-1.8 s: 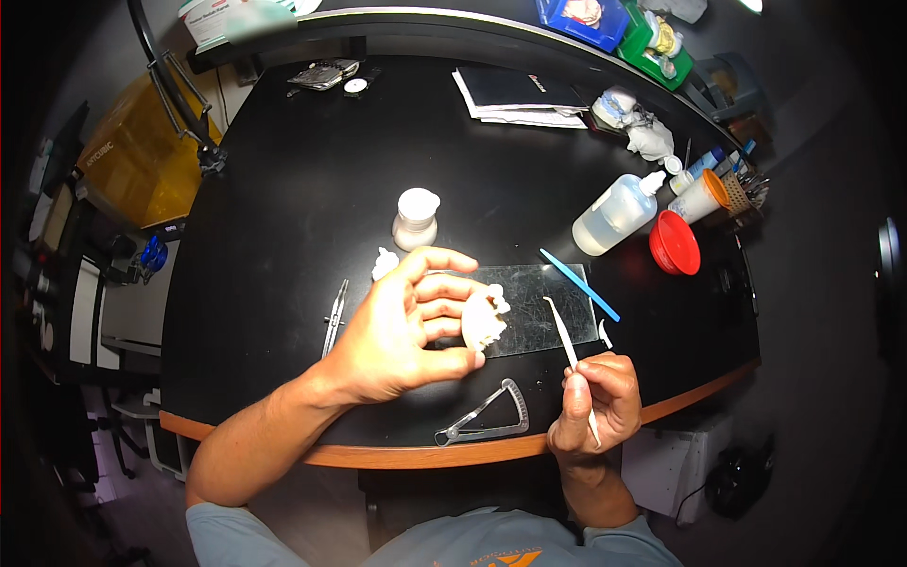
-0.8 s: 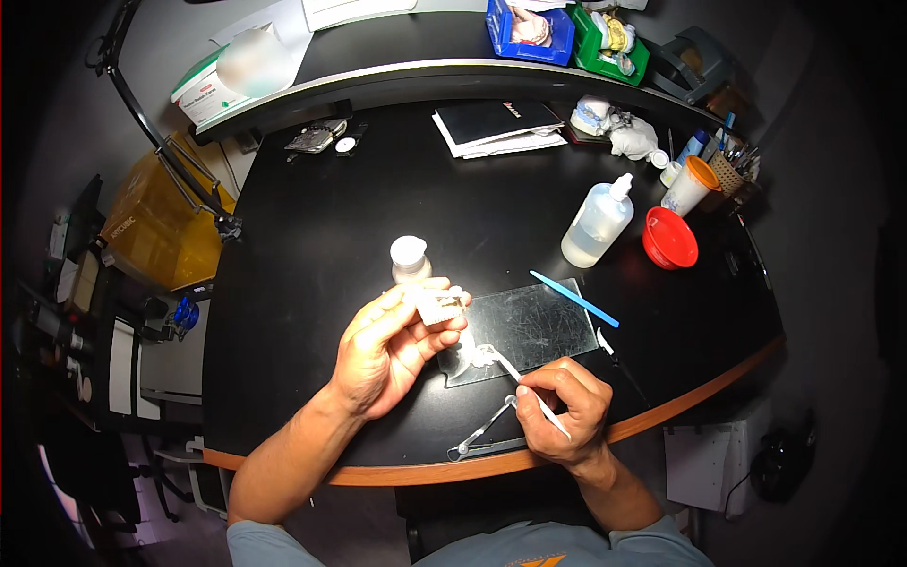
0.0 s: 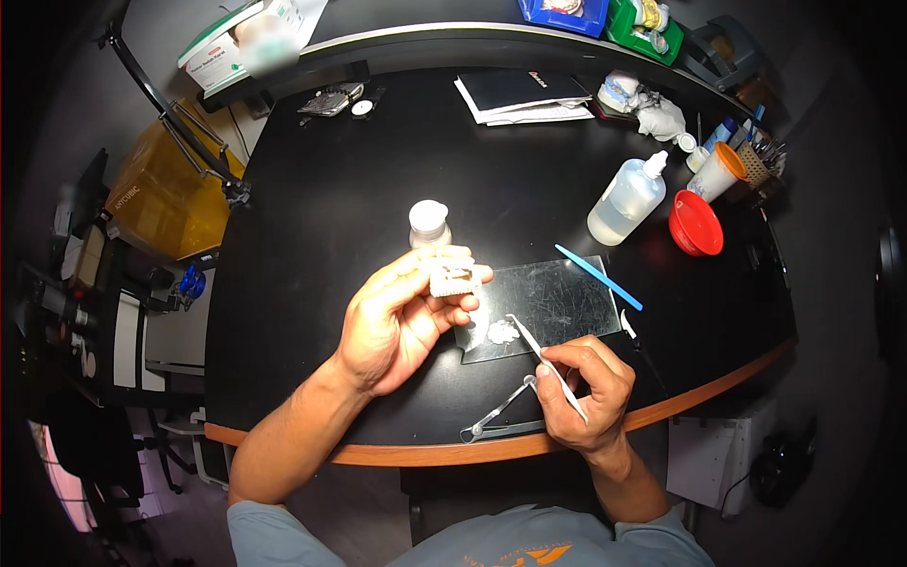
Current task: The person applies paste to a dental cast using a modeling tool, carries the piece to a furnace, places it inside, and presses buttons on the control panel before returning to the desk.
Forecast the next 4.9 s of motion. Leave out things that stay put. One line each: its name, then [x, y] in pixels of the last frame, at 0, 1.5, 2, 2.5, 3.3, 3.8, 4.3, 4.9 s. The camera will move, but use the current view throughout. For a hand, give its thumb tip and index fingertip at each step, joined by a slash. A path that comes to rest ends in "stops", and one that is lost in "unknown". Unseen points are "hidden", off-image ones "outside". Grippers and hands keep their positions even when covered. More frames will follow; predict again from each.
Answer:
white dental cast with pins and crowns: [452, 278] [483, 312] [483, 313] [484, 311] [484, 311] hidden hidden [486, 312]
left hand: [416, 262]/[458, 250] [452, 293]/[485, 278] stops
right hand: [541, 366]/[545, 353] [537, 390]/[546, 379] stops

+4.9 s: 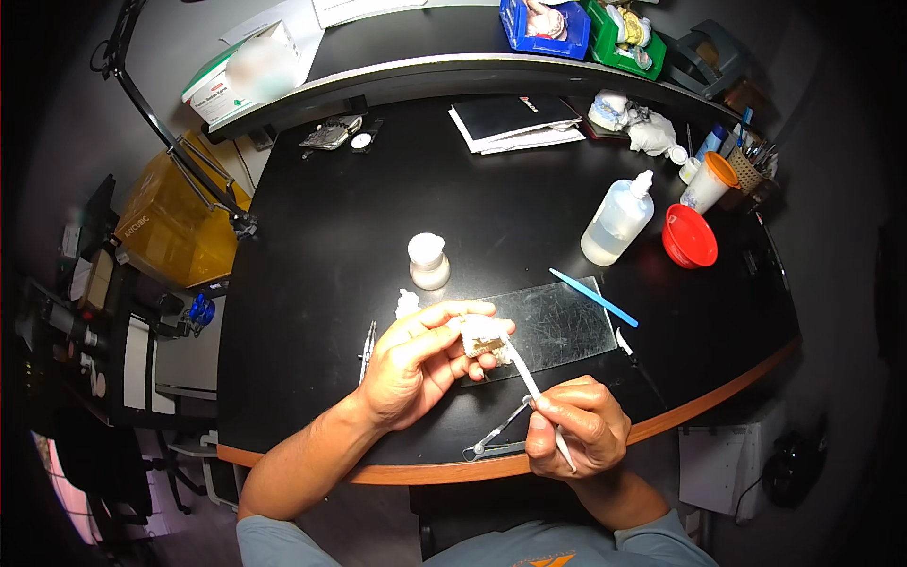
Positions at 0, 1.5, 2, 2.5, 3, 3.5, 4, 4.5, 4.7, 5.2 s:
white double-ended modeling tool: [539, 400] [544, 397] [543, 400] [545, 401] [544, 400] [544, 401] [544, 400] [545, 395] [549, 396] [555, 388]
right hand: [526, 411]/[539, 400] [531, 412]/[548, 401] [531, 415]/[545, 404] [533, 417]/[547, 404] [531, 415]/[545, 402] [538, 416]/[547, 406] [531, 414]/[546, 403] [535, 407]/[548, 398] [538, 409]/[551, 398] [542, 402]/[555, 390]

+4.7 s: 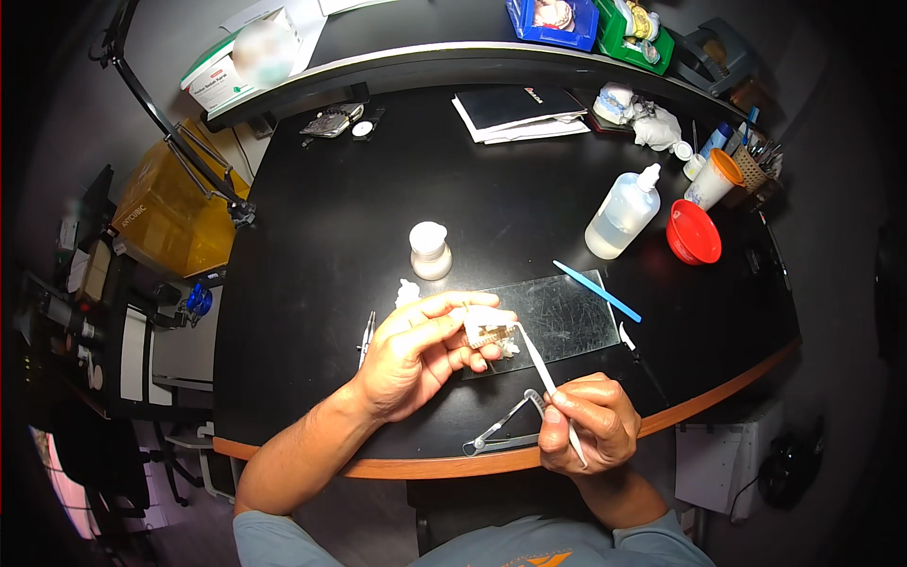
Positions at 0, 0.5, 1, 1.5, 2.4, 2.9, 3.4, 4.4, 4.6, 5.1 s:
white dental cast with pins and crowns: [488, 327] [487, 322] [490, 321] [490, 322] [490, 320] [493, 308] [496, 310] [488, 308] stops
white double-ended modeling tool: [553, 391] [558, 383] [556, 384] [555, 384] [559, 385] [570, 382] [568, 382] [582, 368] [577, 364] [570, 365]
right hand: [540, 403]/[555, 393] [545, 397]/[559, 385] [542, 399]/[557, 388] [539, 401]/[556, 387] [547, 403]/[561, 391] [558, 399]/[572, 387] [557, 398]/[571, 385] [566, 385]/[580, 365] [562, 383]/[575, 363] [556, 384]/[569, 363]

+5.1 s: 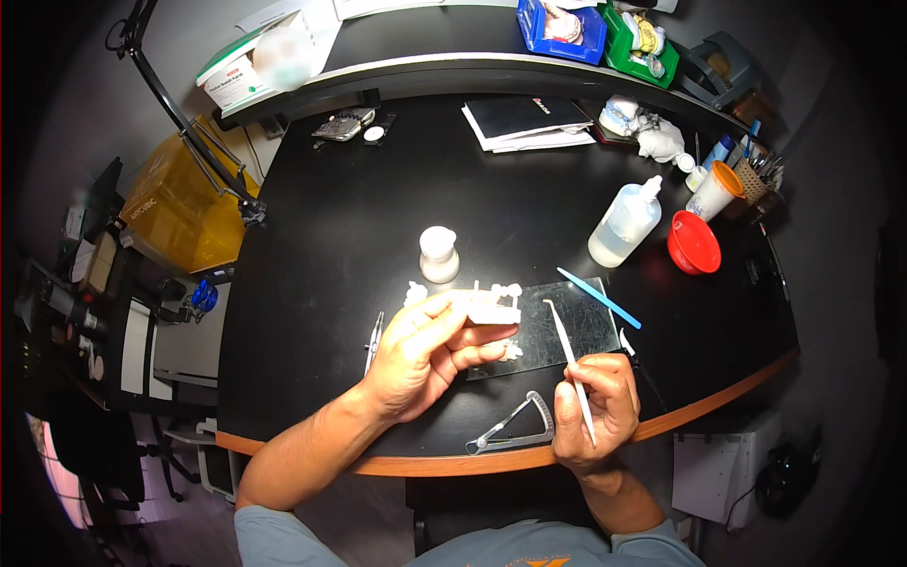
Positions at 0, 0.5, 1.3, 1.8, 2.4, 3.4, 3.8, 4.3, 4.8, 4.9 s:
white dental cast with pins and crowns: [492, 308] [489, 313] [477, 305] [490, 325] [502, 334] [502, 335] [480, 308] [490, 319] stops
white double-ended modeling tool: [572, 367] [570, 370] [549, 389] [587, 396] [562, 400] [568, 402] [569, 365] [565, 353] [569, 355] [609, 349]
left hand: [453, 303]/[488, 293] [451, 307]/[489, 295] [438, 296]/[472, 282] [453, 308]/[486, 295] [467, 318]/[498, 307] [468, 319]/[499, 308] [441, 295]/[472, 280] [453, 305]/[483, 289] [453, 301]/[485, 292] [455, 303]/[488, 298]
right hand: [558, 386]/[571, 365] [559, 388]/[569, 368] [544, 391]/[541, 382] [584, 412]/[589, 398] [550, 421]/[560, 409] [555, 424]/[569, 413] [562, 357]/[562, 358] [555, 340]/[556, 352] [564, 341]/[560, 354] [615, 336]/[605, 344]

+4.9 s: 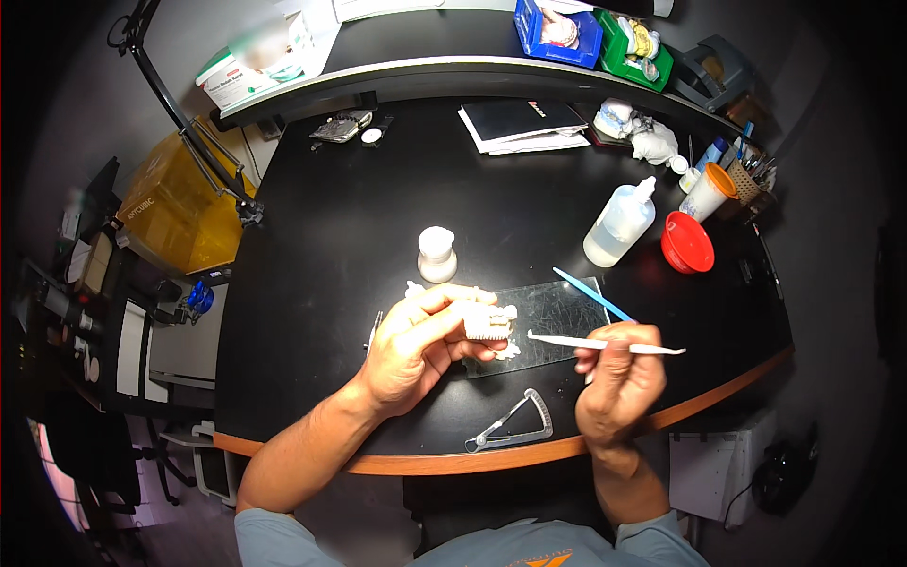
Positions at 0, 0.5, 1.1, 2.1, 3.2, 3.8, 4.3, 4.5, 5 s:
white dental cast with pins and crowns: [488, 323] [491, 332] [494, 330] [493, 331] [494, 331] [490, 311] [476, 286] stops
white double-ended modeling tool: [604, 344] [608, 330] [602, 344] [601, 348] [601, 355] [628, 320] [604, 296] [603, 297] [615, 312]
left hand: [452, 302]/[484, 297] [457, 305]/[490, 307] [459, 305]/[493, 307] [460, 305]/[494, 305] [461, 307]/[493, 307] [450, 301]/[485, 293] [427, 281]/[473, 276] stops
right hand: [609, 331]/[599, 340] [586, 339]/[588, 319] [580, 362]/[586, 326] [580, 373]/[586, 333] [580, 386]/[586, 337] [657, 350]/[635, 298] [633, 307]/[604, 278] [633, 308]/[604, 278] [635, 313]/[613, 300]

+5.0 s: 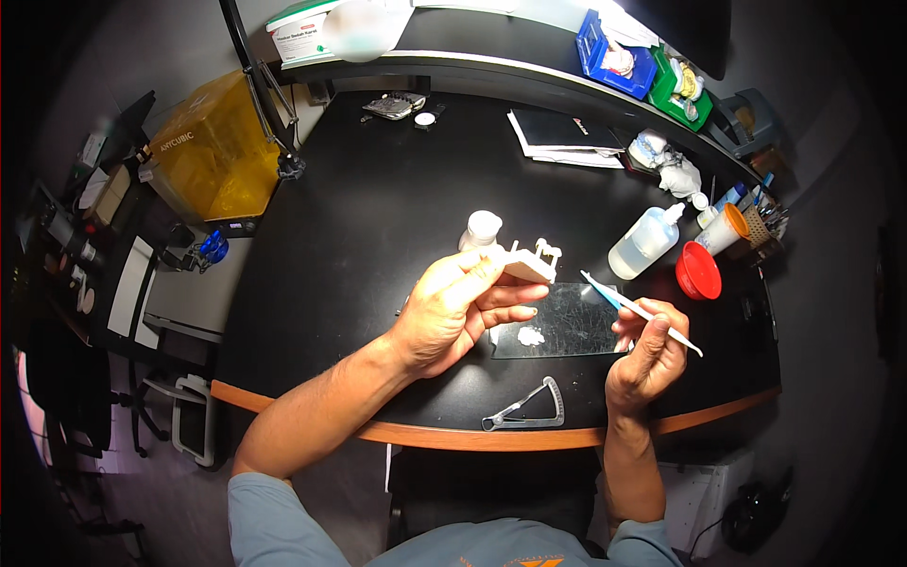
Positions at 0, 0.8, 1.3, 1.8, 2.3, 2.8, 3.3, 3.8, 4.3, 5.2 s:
white dental cast with pins and crowns: [529, 265] [528, 267] [466, 291] [357, 436] [364, 417] [252, 323] hidden hidden hidden hidden
white double-ended modeling tool: [642, 312] [578, 318] [561, 311] [570, 302] [580, 301] hidden hidden hidden hidden hidden
left hand: [490, 252]/[523, 258] [499, 268]/[521, 252] [438, 302]/[442, 276] [342, 459]/[325, 432] [353, 438]/[329, 410] [256, 357]/[219, 321] unknown
right hand: [659, 315]/[639, 303] [568, 324]/[570, 309] [536, 341]/[552, 306] [543, 333]/[557, 311] [588, 324]/[592, 304] [477, 334]/[461, 319] [85, 402]/[81, 403] unknown

